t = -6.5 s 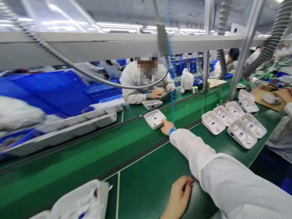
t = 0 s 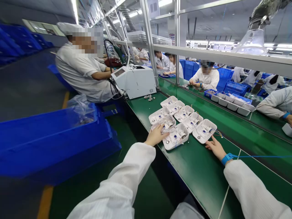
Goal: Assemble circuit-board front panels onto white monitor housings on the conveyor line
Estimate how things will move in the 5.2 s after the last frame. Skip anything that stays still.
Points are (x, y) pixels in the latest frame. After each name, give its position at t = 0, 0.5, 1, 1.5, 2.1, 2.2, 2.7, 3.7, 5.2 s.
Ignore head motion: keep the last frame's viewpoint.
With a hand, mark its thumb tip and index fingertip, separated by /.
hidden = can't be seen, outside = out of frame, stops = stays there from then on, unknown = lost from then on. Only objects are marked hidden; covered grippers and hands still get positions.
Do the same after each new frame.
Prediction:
white monitor housing with wires: (176, 137) hidden hidden hidden hidden hidden hidden hidden (213, 130)
right hand: (207, 141)/(211, 134) (209, 147)/(208, 141) (242, 193)/(239, 186) unknown

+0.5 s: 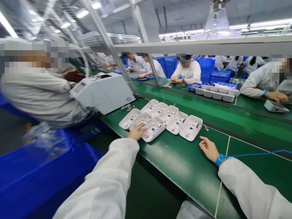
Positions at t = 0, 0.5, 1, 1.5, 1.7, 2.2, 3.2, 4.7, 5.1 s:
front panel with screen and circuit board: hidden outside outside outside outside outside outside (291, 163) (290, 162)
right hand: (200, 143)/(198, 137) (236, 179)/(233, 173) outside outside/(291, 174) (280, 170)/(277, 170) (282, 171)/(277, 168) outside (269, 169)/(268, 170) (271, 168)/(269, 167)

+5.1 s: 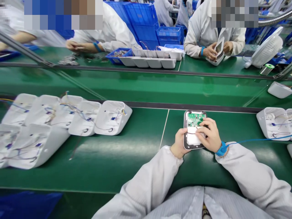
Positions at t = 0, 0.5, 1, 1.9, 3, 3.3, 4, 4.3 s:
front panel with screen and circuit board: (195, 130) (192, 127) (192, 126) (190, 126) (191, 130) (193, 130) (163, 124) (168, 139)
white monitor housing with wires: (280, 90) (280, 90) (280, 90) (280, 90) (250, 88) (248, 87) (217, 143) (213, 146)
left hand: (188, 128)/(198, 126) (186, 129)/(195, 122) (186, 128)/(199, 122) (185, 125)/(198, 121) (190, 125)/(204, 121) (192, 126)/(206, 124) (167, 112)/(180, 106) (167, 116)/(185, 110)
right hand: (197, 133)/(196, 132) (206, 125)/(204, 116) (202, 129)/(205, 111) (201, 128)/(204, 113) (233, 96)/(241, 87) (243, 95)/(249, 90) (237, 133)/(233, 138) (241, 150)/(236, 150)

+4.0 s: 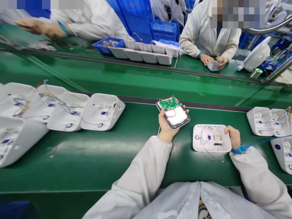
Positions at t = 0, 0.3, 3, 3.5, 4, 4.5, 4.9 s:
front panel with screen and circuit board: (173, 112) (177, 117) (193, 130) (193, 130) (194, 131) (195, 133) (189, 129)
white monitor housing with wires: (212, 138) (206, 142) stops
left hand: (165, 108)/(178, 103) (165, 112)/(182, 106) (192, 150)/(201, 130) unknown
right hand: (230, 129)/(226, 134) (233, 144)/(229, 145) (193, 142)/(194, 146) (194, 142)/(194, 146) (195, 138)/(196, 131) (201, 135)/(201, 122) (205, 132)/(204, 132)

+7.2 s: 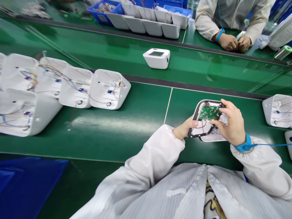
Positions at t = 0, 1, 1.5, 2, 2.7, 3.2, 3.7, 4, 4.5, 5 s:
front panel with screen and circuit board: (206, 118) (218, 116) (211, 115) (204, 111) (210, 111) stops
left hand: (200, 122)/(213, 114) (211, 127)/(211, 112) (210, 140)/(209, 104) (206, 137)/(206, 105) (209, 133)/(214, 104) (208, 131)/(216, 107) (209, 132)/(215, 108) (208, 131)/(215, 109) (206, 131)/(213, 106) (207, 133)/(213, 106)
right hand: (210, 120)/(216, 110) (214, 127)/(210, 129) (225, 108)/(228, 101) (211, 114)/(214, 115) (213, 115)/(213, 120) (214, 115)/(212, 119) (210, 116)/(210, 119) (211, 114)/(210, 119) (212, 114)/(211, 118) (215, 121)/(213, 117)

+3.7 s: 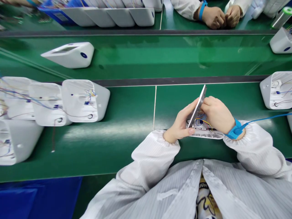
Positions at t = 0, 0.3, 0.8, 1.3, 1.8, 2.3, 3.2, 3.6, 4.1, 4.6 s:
front panel with screen and circuit board: (197, 108) (197, 107) (197, 107) (199, 108) (198, 108) (199, 109) (200, 109) (200, 110) (206, 113) (210, 124)
left hand: (195, 133)/(202, 102) (194, 132)/(203, 103) (194, 132)/(200, 101) (195, 134)/(200, 100) (195, 134)/(199, 99) (195, 135)/(197, 97) (197, 136)/(199, 98) (198, 136)/(198, 98) (204, 138)/(200, 103) (201, 140)/(214, 118)
right hand: (201, 111)/(202, 114) (202, 109)/(202, 113) (202, 109)/(201, 113) (206, 115)/(204, 112) (203, 113)/(200, 111) (206, 122)/(202, 125) (205, 117)/(201, 118) (201, 121)/(202, 122) (205, 111)/(205, 111) (216, 116)/(210, 116)

